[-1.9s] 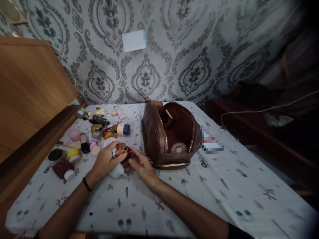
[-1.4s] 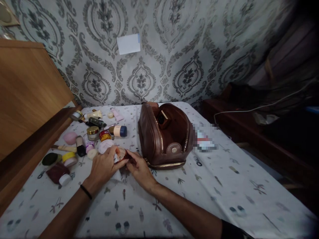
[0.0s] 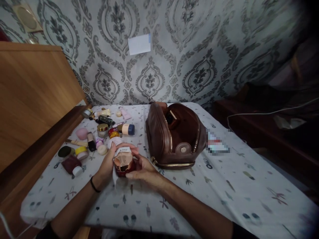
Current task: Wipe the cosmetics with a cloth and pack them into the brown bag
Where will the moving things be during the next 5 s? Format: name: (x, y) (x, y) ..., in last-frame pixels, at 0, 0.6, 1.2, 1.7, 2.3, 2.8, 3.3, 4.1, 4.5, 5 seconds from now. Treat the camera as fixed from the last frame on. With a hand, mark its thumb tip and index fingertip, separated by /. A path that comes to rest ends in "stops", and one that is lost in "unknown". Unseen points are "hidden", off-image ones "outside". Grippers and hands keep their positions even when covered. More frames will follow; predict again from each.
red jar with rose-gold lid: (124, 162) (131, 152) (137, 153) (138, 158) (142, 157) (138, 155) (130, 170) (131, 156) (136, 149) (136, 150)
white wiping cloth: (115, 170) (123, 172) (119, 151) (133, 149) (138, 159) (127, 160) (123, 161) (124, 157) (124, 149) (131, 152)
left hand: (117, 139)/(133, 147) (119, 142)/(129, 141) (115, 141)/(119, 136) (135, 154)/(133, 156) (136, 164)/(141, 165) (129, 162)/(123, 168) (118, 170)/(130, 153) (122, 146)/(125, 156) (129, 158)/(133, 150) (133, 160)/(132, 143)
right hand: (126, 178)/(124, 154) (128, 165)/(133, 141) (129, 161)/(135, 145) (128, 164)/(133, 152) (128, 167)/(134, 152) (128, 167)/(132, 149) (132, 179)/(127, 166) (138, 153)/(130, 152) (138, 152)/(135, 152) (137, 150)/(129, 153)

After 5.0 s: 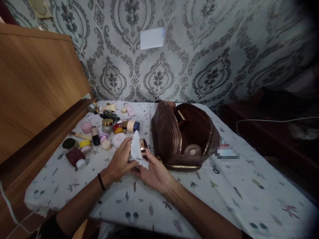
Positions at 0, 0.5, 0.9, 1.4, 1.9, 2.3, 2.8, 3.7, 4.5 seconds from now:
red jar with rose-gold lid: (142, 148) (139, 152) (141, 153) (141, 150) (141, 150) (134, 151) (136, 155) (137, 154) (140, 151)
white wiping cloth: (136, 149) (131, 145) (133, 148) (133, 147) (128, 144) (124, 141) (127, 146) (131, 149) (131, 142)
left hand: (138, 157)/(139, 141) (129, 144)/(127, 155) (137, 155)/(138, 152) (141, 160)/(140, 145) unknown
right hand: (144, 148)/(136, 150) (143, 152)/(135, 156) (144, 151)/(137, 152) (147, 146)/(133, 150) (146, 145)/(133, 151) (143, 147)/(136, 155) (134, 162)/(136, 145) (139, 153)/(137, 158) (134, 160)/(141, 148)

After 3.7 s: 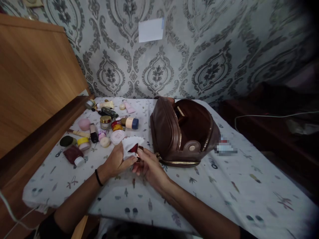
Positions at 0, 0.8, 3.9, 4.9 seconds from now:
red jar with rose-gold lid: (136, 151) (139, 148) (183, 116) hidden
white wiping cloth: (130, 146) (130, 138) (124, 153) (110, 136)
left hand: (136, 155)/(138, 147) (134, 147)/(131, 151) (119, 137)/(122, 136) (108, 129)/(110, 118)
right hand: (138, 150)/(136, 155) (134, 157)/(140, 145) (187, 80)/(184, 86) (128, 139)/(127, 143)

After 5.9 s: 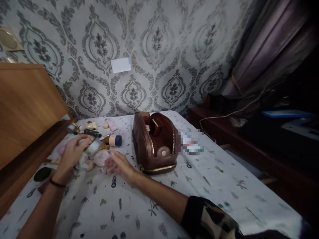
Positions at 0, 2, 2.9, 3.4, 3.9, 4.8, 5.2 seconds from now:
white wiping cloth: (83, 159) (114, 170) (104, 164) (102, 164) (113, 166) (122, 157) (122, 163)
frosted jar with gold lid: (93, 147) (119, 172) (122, 160) (119, 163) (120, 171) (126, 161) (129, 157)
left hand: (92, 138)/(92, 140) (115, 163)/(122, 160) (100, 153)/(105, 148) (100, 153)/(105, 151) (114, 159)/(118, 159) (119, 168)/(123, 153) (127, 170)/(120, 151)

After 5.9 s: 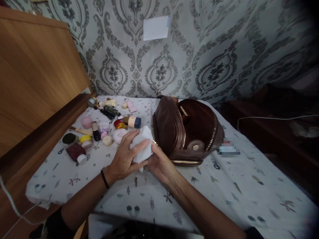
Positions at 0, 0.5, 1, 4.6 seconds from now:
white wiping cloth: (142, 145) (138, 173) hidden (69, 120)
frosted jar with gold lid: (154, 143) (143, 140) (144, 140) hidden
left hand: (147, 161)/(148, 137) (142, 152)/(145, 141) unknown
right hand: (152, 142)/(145, 141) (145, 150)/(149, 132) (143, 148)/(147, 134) (150, 175)/(161, 187)

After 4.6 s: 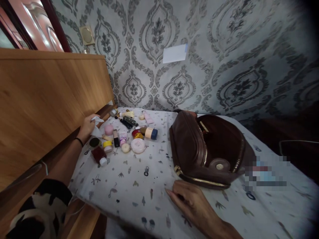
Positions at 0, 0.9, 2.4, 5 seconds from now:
white wiping cloth: (97, 126) hidden (167, 175) hidden
round pale pink compact: (138, 145) (138, 145) hidden (162, 163)
left hand: (96, 120)/(100, 117) (128, 134)/(140, 133) (165, 164)/(171, 164) unknown
right hand: (168, 188)/(179, 204) (164, 184)/(177, 198) (167, 168)/(156, 165) (168, 158)/(158, 158)

